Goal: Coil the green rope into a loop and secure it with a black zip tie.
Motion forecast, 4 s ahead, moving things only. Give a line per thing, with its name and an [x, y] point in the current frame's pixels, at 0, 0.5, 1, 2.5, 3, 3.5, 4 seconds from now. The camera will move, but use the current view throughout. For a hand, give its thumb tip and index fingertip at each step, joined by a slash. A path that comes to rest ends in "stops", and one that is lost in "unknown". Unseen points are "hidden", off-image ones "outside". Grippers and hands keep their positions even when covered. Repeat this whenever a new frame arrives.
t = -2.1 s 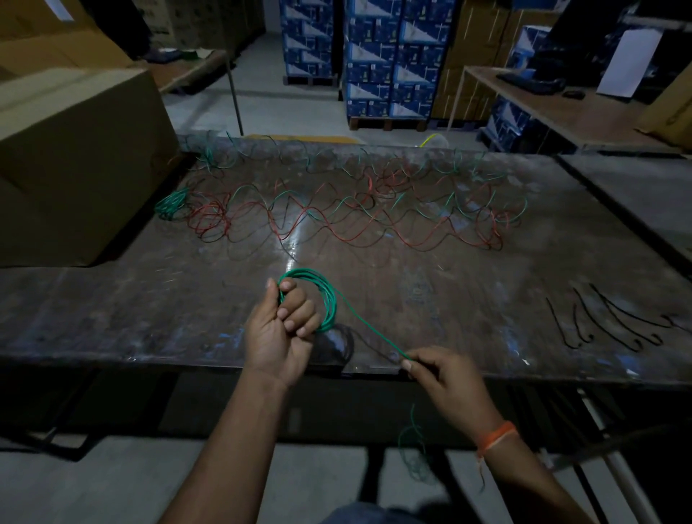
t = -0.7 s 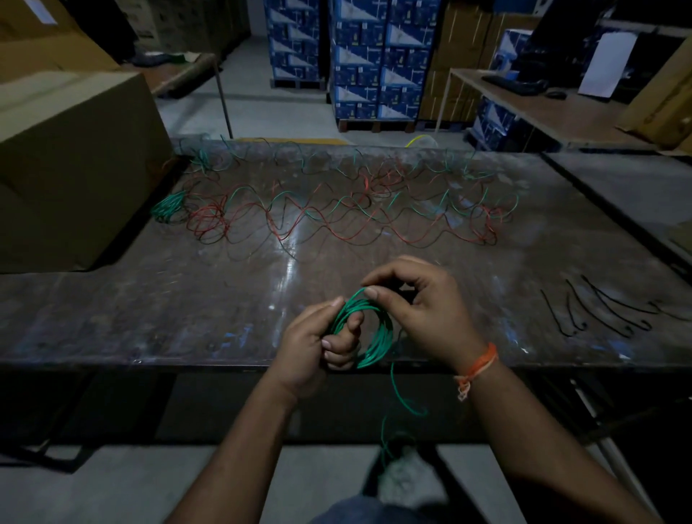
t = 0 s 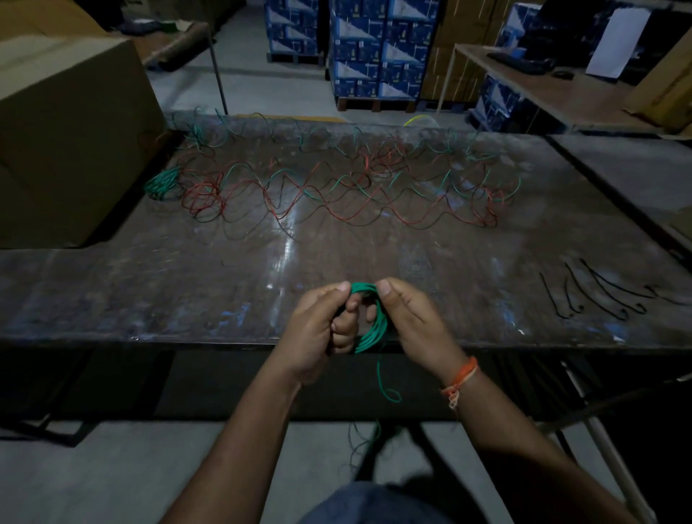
green rope: [363, 317] [360, 323] [404, 361] [376, 302] [334, 285] [361, 279] [420, 237]
left hand: [350, 282]/[349, 305] [344, 290]/[345, 314] [406, 335]/[409, 362] [346, 272]/[361, 285] [309, 257]/[327, 272] [358, 264]/[364, 287] [414, 220]/[414, 241]
right hand: [379, 283]/[367, 306] [387, 382]/[395, 390] [457, 440]/[458, 457] [431, 355]/[426, 371] [387, 355]/[387, 359] [393, 297]/[385, 286] [428, 218]/[426, 210]

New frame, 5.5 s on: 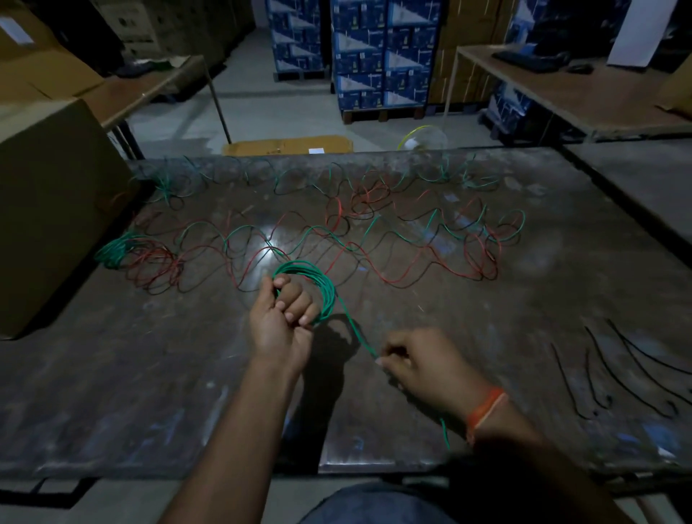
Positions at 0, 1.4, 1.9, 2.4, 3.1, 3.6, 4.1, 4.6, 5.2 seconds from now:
green rope: [307, 291] [358, 317] [377, 312] [385, 312] [303, 284] [262, 296] [276, 314] [292, 332] [289, 309]
left hand: [273, 272]/[281, 284] [335, 286]/[349, 307] [354, 276]/[370, 299] [357, 273]/[362, 298] [266, 269]/[272, 280] [250, 276]/[265, 295] [262, 294]/[274, 322] [280, 298]/[284, 320] [260, 282]/[263, 295]
right hand: [378, 360]/[384, 363] [365, 268]/[366, 299] [381, 262]/[381, 295] [383, 262]/[391, 294] [380, 338]/[371, 349] [283, 369]/[300, 376] [279, 286]/[282, 287] [305, 274]/[316, 312] [320, 336]/[328, 347]

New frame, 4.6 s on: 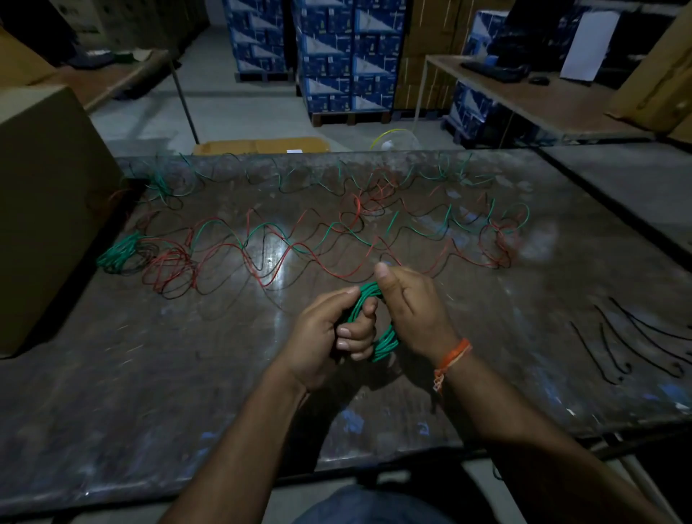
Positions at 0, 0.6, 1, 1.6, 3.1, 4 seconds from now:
green rope: [373, 321] [352, 301] [339, 294] [376, 304] [510, 304] [510, 291]
left hand: [360, 287]/[369, 309] [321, 275]/[332, 288] [331, 273]/[341, 291] [369, 290]/[375, 317] [484, 271]/[509, 290] [464, 280]/[486, 287]
right hand: [382, 262]/[388, 301] [383, 326]/[391, 337] [374, 358]/[385, 363] [390, 306]/[387, 313] [509, 274]/[519, 277] [561, 324]/[557, 312]

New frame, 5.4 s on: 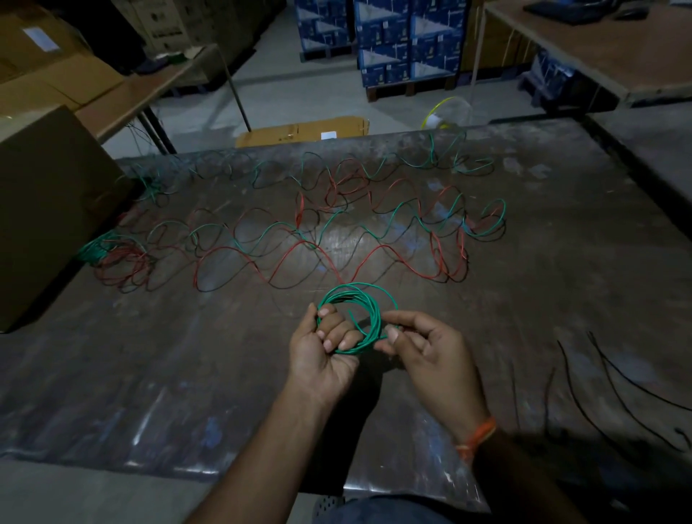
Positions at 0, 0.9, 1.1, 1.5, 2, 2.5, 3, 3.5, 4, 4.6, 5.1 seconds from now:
green rope: [353, 318] [328, 318] [330, 318] [329, 317] [315, 320] [311, 329] [312, 328] [369, 342] [445, 372] [439, 371] [434, 373]
left hand: [319, 303]/[325, 315] [296, 298]/[303, 312] [298, 298]/[305, 313] [298, 295]/[309, 311] [275, 295]/[297, 310] [280, 296]/[286, 311] [293, 292]/[302, 308] [352, 304]/[360, 322] [419, 323]/[424, 357] [423, 320]/[421, 349] [416, 325]/[421, 345]
right hand: [391, 333]/[383, 320] [361, 307]/[361, 338] [365, 300]/[367, 340] [346, 310]/[360, 339] [338, 317]/[344, 346] [326, 303]/[324, 281] [330, 302]/[323, 289] [391, 320]/[385, 298] [458, 347]/[450, 331] [492, 360]/[489, 359] [517, 421]/[516, 419]

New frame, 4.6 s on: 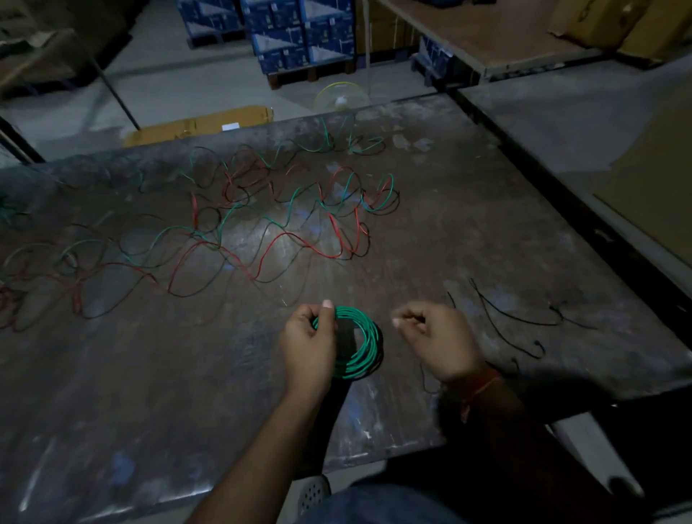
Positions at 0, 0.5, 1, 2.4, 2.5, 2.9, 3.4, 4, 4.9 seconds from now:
green rope: [348, 342] [348, 345] [346, 346] [345, 350] [343, 352] [343, 355] [348, 353] [351, 353] [352, 360]
black zip tie: [421, 365] [412, 349] [410, 349] [345, 330] [344, 332] [345, 332] [349, 321] [352, 319] [353, 316]
left hand: [326, 299]/[330, 326] [324, 305]/[334, 322] [322, 305]/[331, 328] [323, 318]/[330, 311] [323, 320]/[332, 313] [331, 318]/[342, 326] [336, 312]/[343, 327] [336, 312]/[341, 325] [345, 315]/[346, 329]
right hand: [394, 321]/[392, 320] [424, 368]/[420, 367] [410, 359]/[417, 358] [353, 336]/[354, 342] [353, 336]/[354, 342] [364, 338]/[352, 334] [359, 324]/[358, 323] [358, 330]/[357, 320] [370, 314]/[362, 310]

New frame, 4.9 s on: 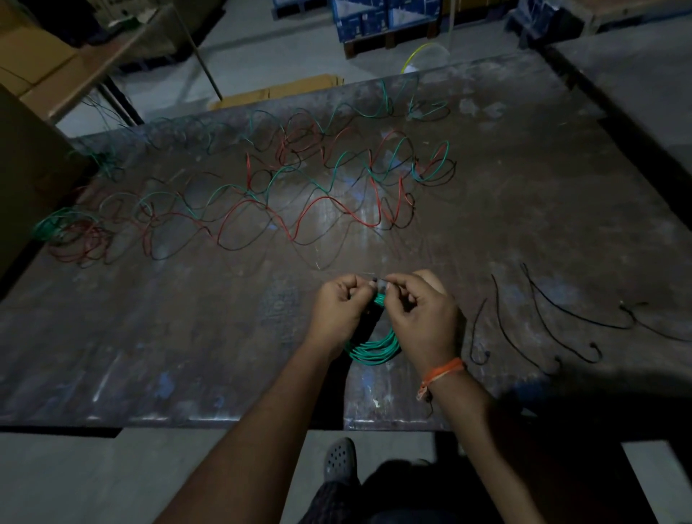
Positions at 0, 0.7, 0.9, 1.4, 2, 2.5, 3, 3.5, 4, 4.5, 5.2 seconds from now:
green rope: [373, 330] [373, 331] [372, 330] [370, 330] [372, 333] [372, 335] [377, 334] [378, 335] [374, 329] [368, 316] [364, 293]
black zip tie: [378, 285] [380, 286] [379, 285] [376, 285] [377, 285] [378, 287] [380, 287] [380, 288] [376, 271] [366, 255] [362, 229]
left hand: [372, 284]/[370, 298] [374, 285]/[372, 299] [373, 285]/[371, 300] [373, 286]/[369, 301] [373, 288]/[375, 297] [376, 291]/[379, 297] [375, 291]/[379, 299] [374, 292]/[377, 300] [366, 285]/[372, 295] [369, 271]/[370, 283] [365, 252]/[374, 265]
right hand: [395, 286]/[388, 280] [393, 286]/[389, 285] [395, 287]/[390, 286] [388, 286]/[392, 277] [388, 289]/[388, 286] [388, 292]/[384, 295] [383, 268]/[384, 290] [378, 278]/[379, 280] [388, 246]/[389, 253] [375, 235]/[375, 239] [370, 189]/[367, 193]

